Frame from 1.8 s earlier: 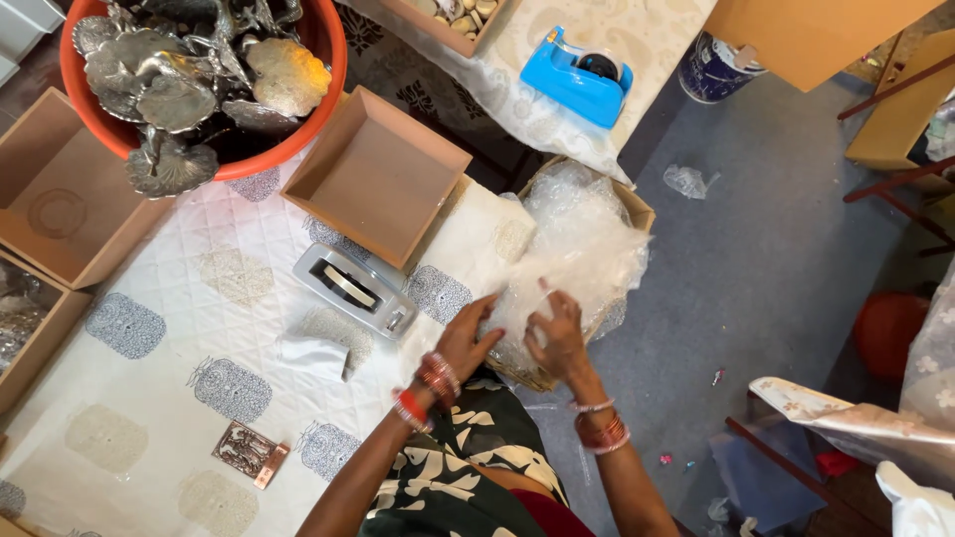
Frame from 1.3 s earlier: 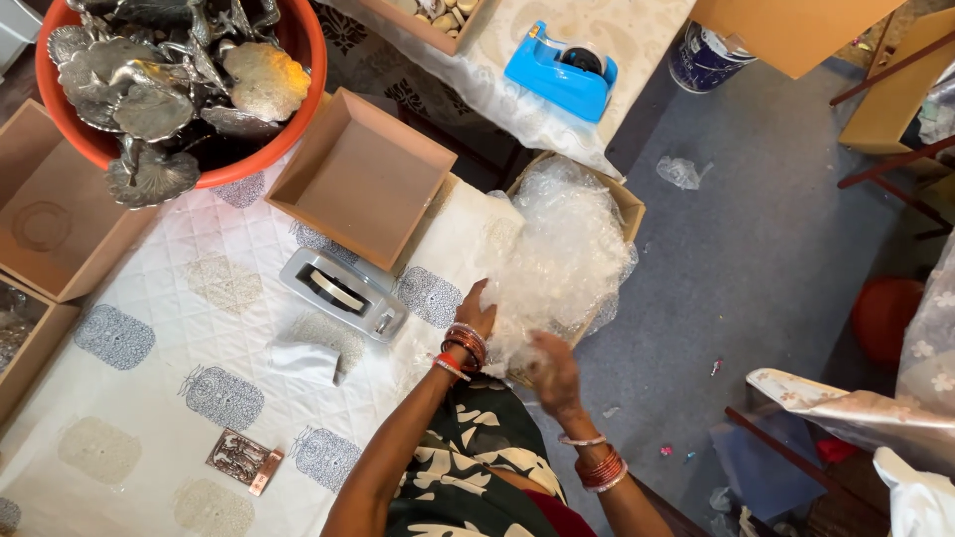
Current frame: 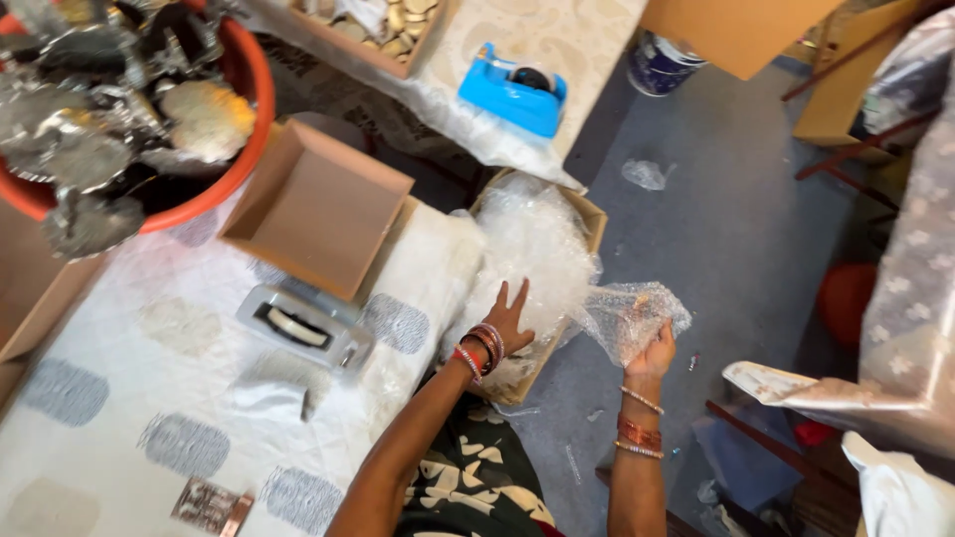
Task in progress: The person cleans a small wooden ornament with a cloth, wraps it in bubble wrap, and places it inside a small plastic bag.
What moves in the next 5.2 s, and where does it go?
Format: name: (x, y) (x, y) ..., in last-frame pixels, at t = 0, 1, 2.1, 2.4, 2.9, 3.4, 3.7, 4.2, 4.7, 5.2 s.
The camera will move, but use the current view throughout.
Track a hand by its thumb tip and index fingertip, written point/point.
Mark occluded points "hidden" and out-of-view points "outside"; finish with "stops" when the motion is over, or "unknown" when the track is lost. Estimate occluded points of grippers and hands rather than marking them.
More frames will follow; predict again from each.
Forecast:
clear bubble wrap sheet: (633, 318) (523, 324) outside outside outside outside outside outside outside outside
left hand: (531, 336)/(524, 276) (482, 366)/(479, 345) outside outside outside outside outside outside outside outside
right hand: (670, 316)/(652, 296) (550, 298)/(519, 273) outside outside outside outside outside outside outside outside

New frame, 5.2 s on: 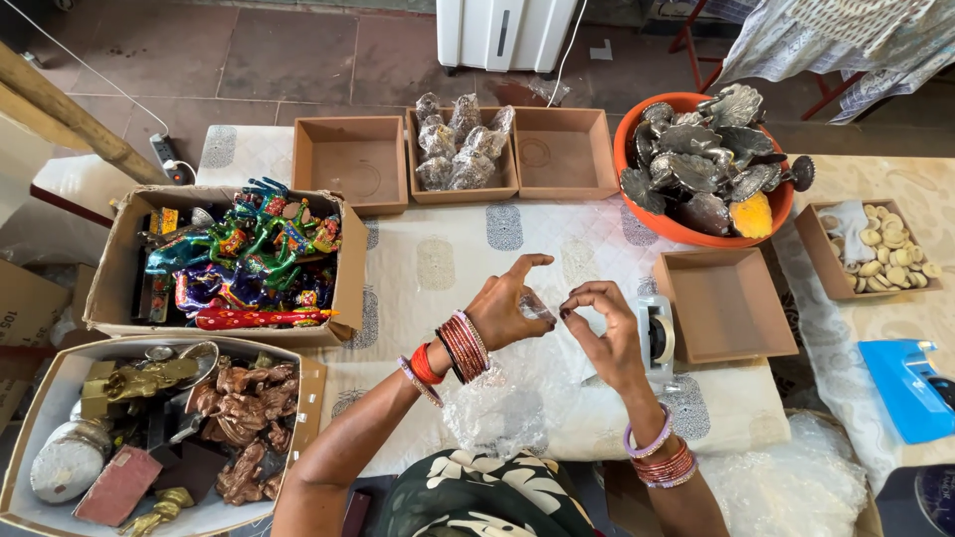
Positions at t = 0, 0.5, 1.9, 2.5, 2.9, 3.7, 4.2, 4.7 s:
clear bubble wrap sheet: (503, 382) (519, 382) (541, 369) (534, 390) (511, 370) (503, 366) (520, 374) (500, 368)
left hand: (548, 328)/(548, 259) (546, 333)/(554, 278) (543, 338)/(558, 341) (550, 359)/(567, 373) (521, 318)/(516, 312) (516, 321)/(517, 317) (541, 323)/(540, 313) (512, 316)/(521, 295)
right hand: (567, 318)/(567, 309) (578, 309)/(567, 304) (587, 313)/(578, 311) (617, 329)/(613, 331) (693, 401)/(694, 398) (638, 443)/(647, 435) (632, 364)/(634, 354) (612, 357)/(610, 347)

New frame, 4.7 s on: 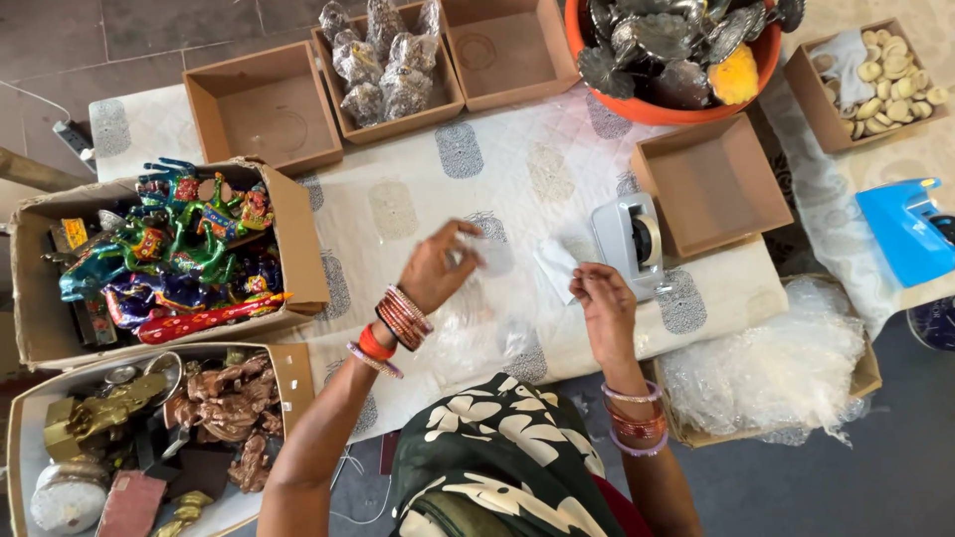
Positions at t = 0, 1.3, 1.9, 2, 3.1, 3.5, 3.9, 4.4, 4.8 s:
clear bubble wrap sheet: (470, 316) (407, 342) (445, 334) (439, 333) (448, 335) (439, 336) (442, 337) (478, 330) (481, 314)
left hand: (473, 260)/(479, 233) (415, 266)/(412, 250) (461, 264)/(459, 251) (454, 268)/(451, 254) (460, 281)/(459, 269) (450, 283)/(448, 271) (451, 283)/(450, 270) (512, 283)/(511, 262) (483, 297)/(475, 246)
right hand: (587, 279)/(585, 268) (495, 296)/(490, 295) (614, 339)/(615, 333) (551, 328)/(550, 314) (644, 340)/(659, 327) (662, 352)/(657, 338) (665, 348)/(668, 328) (532, 310)/(567, 245) (509, 258)/(509, 246)

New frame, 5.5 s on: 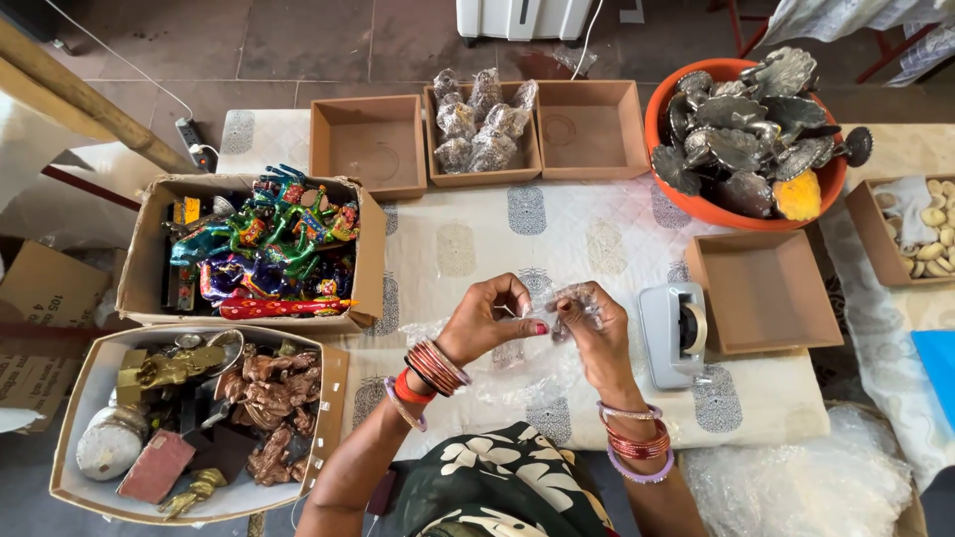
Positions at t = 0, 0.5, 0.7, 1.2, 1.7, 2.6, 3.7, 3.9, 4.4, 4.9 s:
clear bubble wrap sheet: (522, 351) (526, 351) (527, 346) (541, 350) (528, 344) (507, 380) (476, 358) (506, 352) (505, 362) (527, 356)
left hand: (541, 330)/(524, 312) (528, 303)/(523, 305) (528, 300)/(522, 299) (529, 338)/(530, 322) (520, 310)/(516, 304) (529, 328)/(535, 326) (486, 299)/(491, 300) (503, 308)/(509, 308) (495, 314)/(501, 312) (516, 305)/(521, 301)
right hand: (563, 304)/(560, 302) (562, 295)/(557, 295) (573, 294)/(562, 293) (577, 301)/(576, 295) (576, 307)/(577, 299) (553, 319)/(552, 316) (713, 453)/(711, 447) (684, 446)/(684, 449) (673, 434)/(715, 445) (645, 388)/(627, 365)

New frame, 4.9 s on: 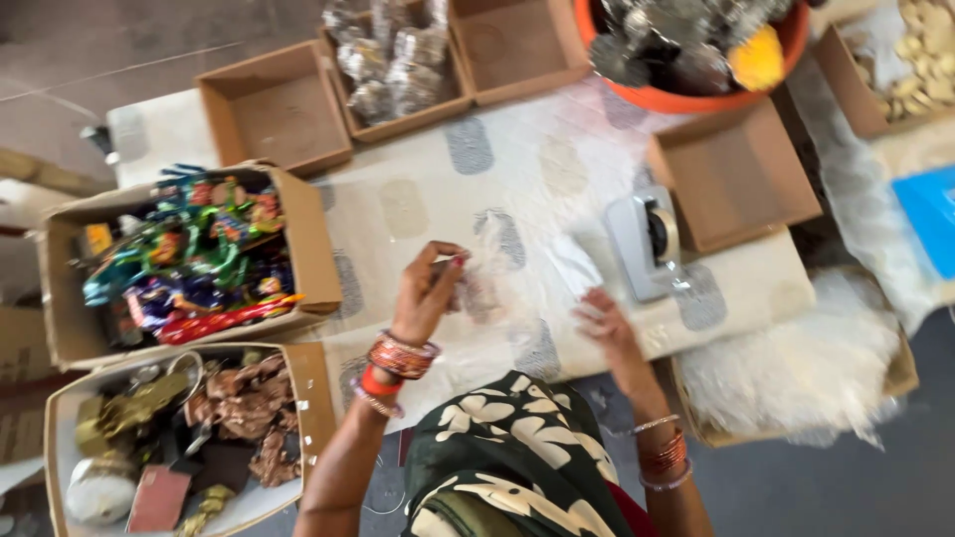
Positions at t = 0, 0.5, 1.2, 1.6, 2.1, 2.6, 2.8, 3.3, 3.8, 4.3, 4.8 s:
clear bubble wrap sheet: (480, 316) (480, 291) (464, 290) (456, 272) (459, 268) (438, 291) (426, 306) (426, 321) (443, 303) (410, 310) (375, 335)
left hand: (457, 265)/(462, 259) (450, 292)/(435, 256) (416, 273)/(419, 264) (364, 268)/(365, 246) (446, 297)/(455, 285) (456, 284)/(451, 262) (460, 287)/(473, 273) (468, 291)/(479, 268) (479, 274)/(469, 250) (453, 263)/(460, 259) (406, 273)/(404, 294)
right hand: (611, 316)/(592, 294) (521, 254)/(515, 247) (516, 263)/(497, 235) (500, 286)/(499, 241) (499, 261)/(485, 238) (472, 295)/(467, 277) (474, 286)/(473, 264) (482, 280)/(480, 263) (482, 272)/(488, 256) (498, 260)/(491, 258) (621, 259)/(621, 256)

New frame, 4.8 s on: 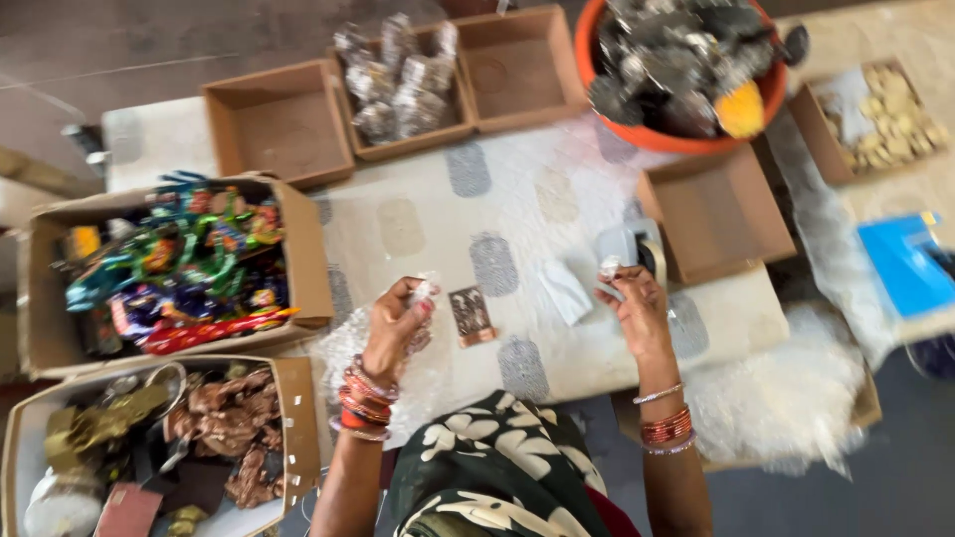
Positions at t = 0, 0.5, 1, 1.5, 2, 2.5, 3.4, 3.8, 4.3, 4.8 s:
clear bubble wrap sheet: (380, 351) (434, 323) (434, 318) (470, 356) (468, 376) (466, 376) (461, 379) (472, 374) (470, 373) (478, 378)
left hand: (412, 290)/(409, 310) (473, 293)/(482, 299) (468, 279)/(491, 289) (482, 303)/(487, 317) (459, 271)/(456, 297) (485, 313)/(477, 267) (480, 300)/(480, 293) (478, 286)/(479, 287) (480, 285)/(480, 288) (476, 276)/(479, 277)
right hand: (619, 277)/(619, 274) (653, 367)/(655, 358) (675, 365)/(677, 357) (485, 352)/(479, 290) (525, 310)/(501, 308) (505, 319)/(503, 294) (497, 301)/(494, 291) (496, 292)/(495, 285) (501, 292)/(503, 290) (510, 299)/(517, 282)

